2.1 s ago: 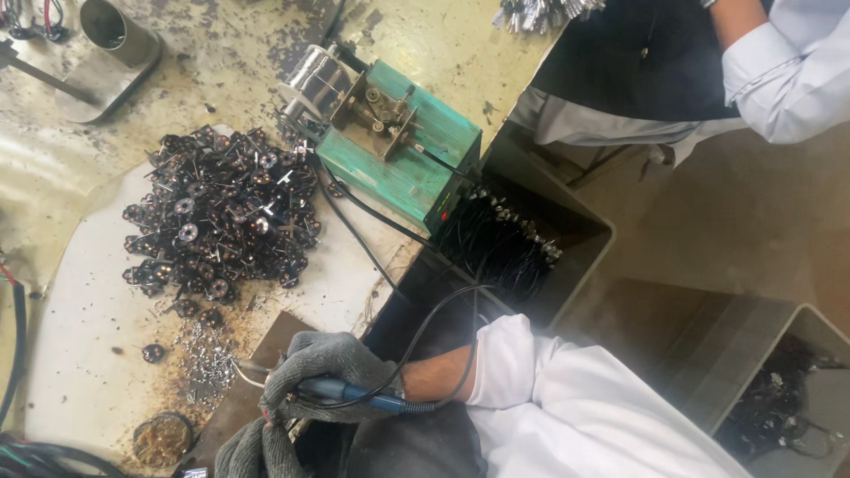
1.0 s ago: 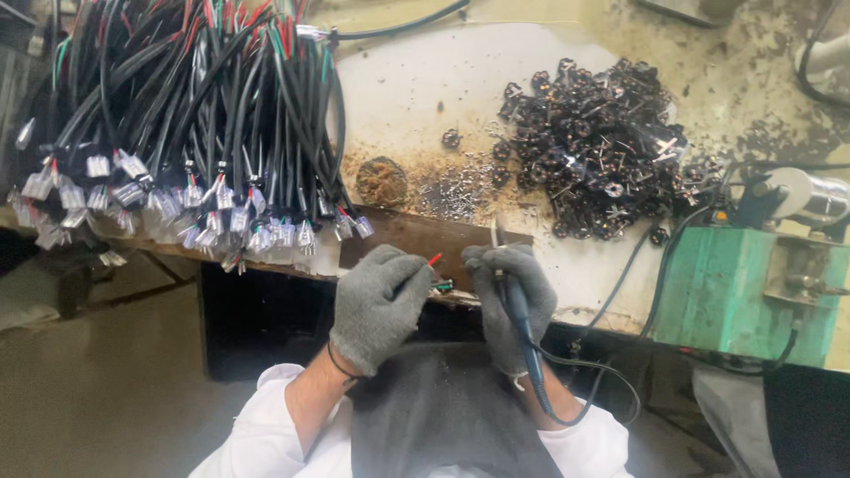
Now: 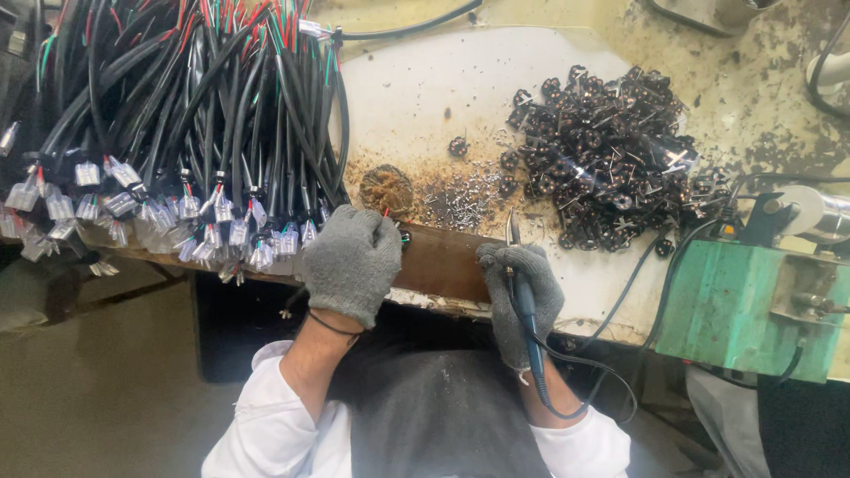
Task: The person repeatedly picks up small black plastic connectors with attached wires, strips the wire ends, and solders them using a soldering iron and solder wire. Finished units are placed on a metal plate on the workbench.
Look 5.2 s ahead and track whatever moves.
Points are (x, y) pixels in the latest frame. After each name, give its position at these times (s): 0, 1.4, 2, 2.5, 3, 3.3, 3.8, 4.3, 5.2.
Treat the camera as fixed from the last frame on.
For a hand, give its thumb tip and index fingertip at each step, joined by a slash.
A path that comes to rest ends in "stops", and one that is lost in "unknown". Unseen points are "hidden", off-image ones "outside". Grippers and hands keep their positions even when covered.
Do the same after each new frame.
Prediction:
blue soldering iron: (523, 297) (530, 303) (502, 286) (522, 294) (525, 335) (518, 353) (512, 353) (514, 353) (520, 355)
black cable with white plug: (379, 228) (445, 297) (453, 272) (456, 271) stops
round black connector: (404, 238) (470, 283) (475, 265) stops
left hand: (386, 223)/(383, 225) (460, 299)/(457, 291) (462, 276)/(457, 277) stops
right hand: (489, 265)/(500, 256) (487, 289)/(499, 265) (480, 279)/(488, 249) (486, 276)/(497, 252) (497, 312)/(506, 288) (483, 320)/(488, 301) (478, 321)/(479, 302) (482, 321)/(484, 301) (485, 322)/(488, 302)

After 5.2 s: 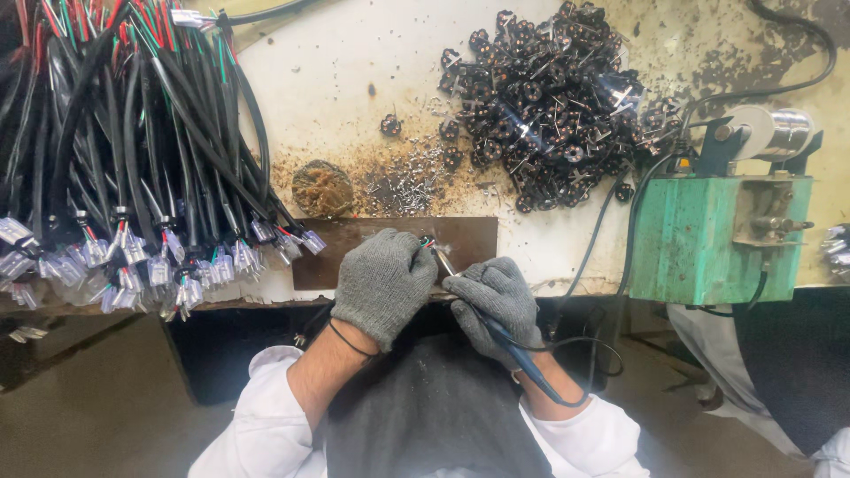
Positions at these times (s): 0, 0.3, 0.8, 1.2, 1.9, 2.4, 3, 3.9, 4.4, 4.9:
blue soldering iron: (493, 327) (494, 327) (494, 325) (501, 322) (534, 236) (424, 157) (519, 213) (583, 220) (526, 241) (495, 258)
black cable with white plug: (418, 252) (419, 251) (419, 251) (420, 249) (400, 255) stops
round black connector: (428, 243) (428, 241) (428, 243) (428, 242) (411, 247) stops
left hand: (424, 253)/(416, 257) (425, 251)/(415, 256) (425, 251)/(414, 255) (425, 252)/(414, 258) (407, 254)/(398, 262) (401, 255)/(390, 261) stops
right hand: (452, 299)/(451, 279) (454, 299)/(451, 279) (452, 298)/(450, 278) (456, 296)/(455, 276) (493, 210)/(511, 193) (419, 98)/(407, 96) (512, 166)/(506, 156) (556, 177)/(572, 166) (524, 212)/(513, 194) (471, 215)/(477, 202)

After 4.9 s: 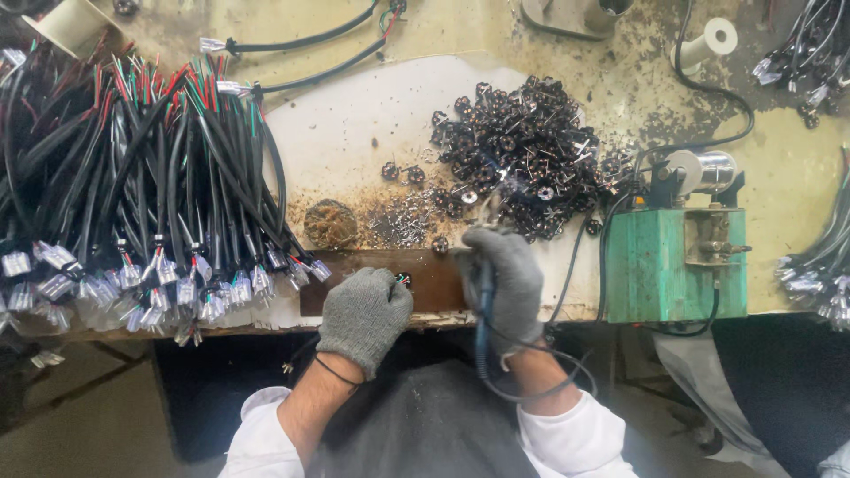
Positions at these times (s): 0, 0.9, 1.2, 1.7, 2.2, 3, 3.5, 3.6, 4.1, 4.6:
blue soldering iron: (485, 281) (446, 284) (453, 298) (440, 282) (431, 285) (517, 309) (450, 282) (446, 281) (458, 312) (527, 294)
black cable with white plug: (394, 285) (313, 331) (317, 326) (317, 326) (331, 273) (369, 134) (387, 69) stops
round black connector: (404, 280) (420, 255) (420, 253) hidden hidden (450, 107) outside stops
black cable with white plug: hidden hidden hidden hidden hidden hidden hidden hidden (208, 124) (431, 318)
round black connector: (440, 246) hidden hidden hidden hidden hidden hidden hidden (428, 275) (430, 274)
left hand: (398, 285)/(390, 291) (411, 272)/(400, 273) (410, 272)/(400, 275) (409, 273)/(398, 271) (397, 281)/(393, 282) (413, 181)/(386, 136) (345, 230)/(339, 219) (320, 226)/(311, 220) (233, 182)/(213, 155) (413, 347)/(429, 301)
right hand: (462, 244)/(467, 233) (433, 245)/(419, 237) (430, 247)/(419, 238) (413, 251)/(406, 238) (395, 255)/(394, 239) (497, 270)/(506, 256) (447, 257)/(435, 243) (441, 253)/(427, 238) (444, 278)/(441, 270) (484, 266)/(503, 254)

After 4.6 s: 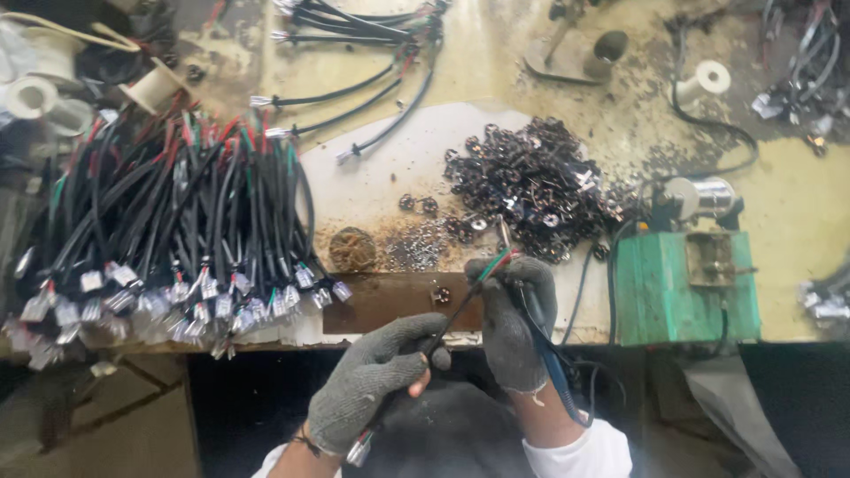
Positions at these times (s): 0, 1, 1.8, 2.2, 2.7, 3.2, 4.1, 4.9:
blue soldering iron: (529, 312) (516, 354) (515, 361) (505, 376) (504, 342) (520, 326) (480, 346) (495, 326)
black cable with white plug: (438, 335) (446, 328) (434, 352) (407, 351) (402, 330) (310, 250) (397, 336) (388, 339)
left hand: (420, 360)/(437, 320) (447, 334)/(453, 325) (427, 349)/(438, 345) (438, 353)/(435, 351) (404, 323)/(411, 320) (324, 249)/(322, 235) (399, 334)/(400, 328) (392, 338)/(393, 332)
right hand: (488, 286)/(504, 274) (465, 333)/(487, 326) (459, 339)/(489, 331) (450, 352)/(478, 351) (463, 316)/(480, 300) (480, 303)/(495, 296) (431, 332)/(450, 317) (441, 317)/(455, 298)

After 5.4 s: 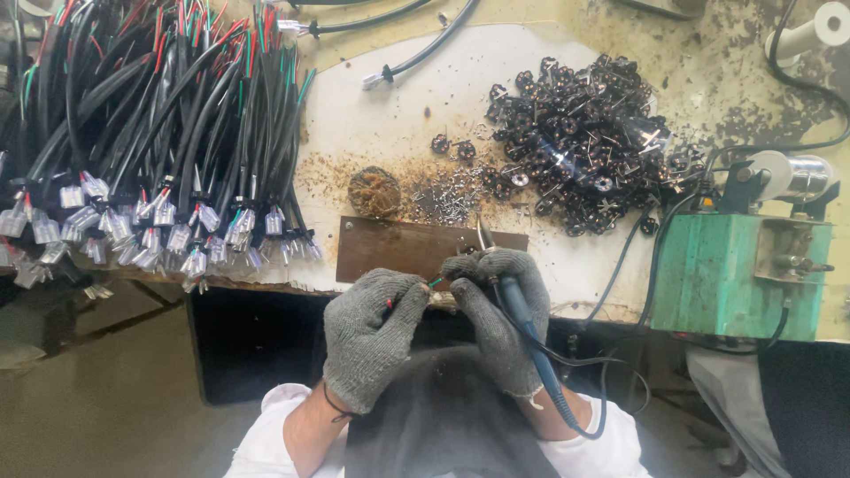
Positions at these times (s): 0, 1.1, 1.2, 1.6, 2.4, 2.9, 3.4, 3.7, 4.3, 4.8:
blue soldering iron: (514, 303) (516, 288) (500, 300) (472, 297) (511, 297) (514, 297) (491, 288) (489, 283) stops
black cable with white plug: (409, 296) (359, 253) (354, 242) (356, 234) (423, 285) (427, 281) (435, 267) stops
left hand: (423, 292)/(422, 283) (373, 248)/(370, 250) (366, 235)/(361, 241) (365, 225)/(358, 240) (443, 279)/(443, 270) (449, 278)/(447, 271) (449, 270)/(446, 269) stops
right hand: (458, 290)/(476, 272) (475, 260)/(489, 246) (471, 262)/(479, 252) (455, 273)/(453, 260) (466, 282)/(484, 262) (477, 275)/(492, 262) (465, 271)/(475, 249) (467, 269)/(473, 246) stops

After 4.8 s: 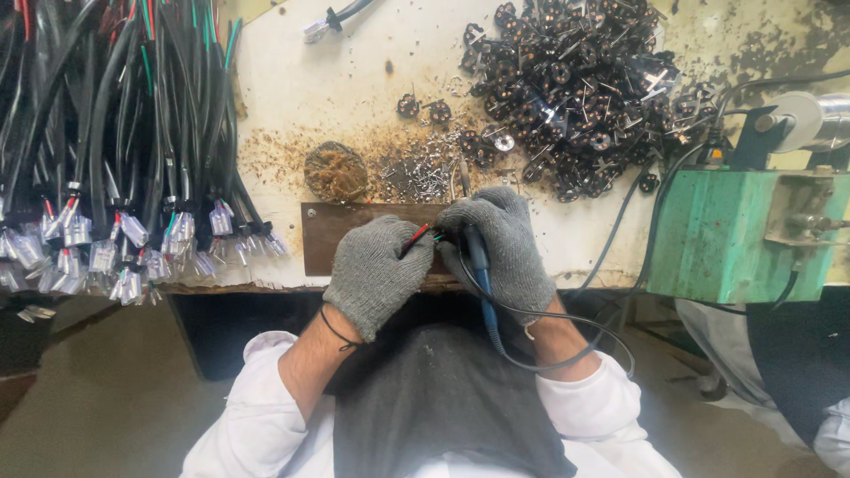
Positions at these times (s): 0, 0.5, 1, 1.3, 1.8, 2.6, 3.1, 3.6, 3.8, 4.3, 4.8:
blue soldering iron: (477, 255) (484, 257) (502, 323) (495, 323) (488, 328) (500, 323) (502, 321) (492, 315) (490, 317) (506, 315) (504, 313)
right hand: (444, 245)/(447, 219) (450, 246)/(457, 214) (469, 294)/(466, 274) (463, 296)/(459, 276) (457, 297)/(451, 282) (465, 297)/(460, 278) (466, 291)/(464, 270) (461, 291)/(457, 270) (461, 293)/(454, 273) (466, 285)/(465, 263) (467, 286)/(465, 263)

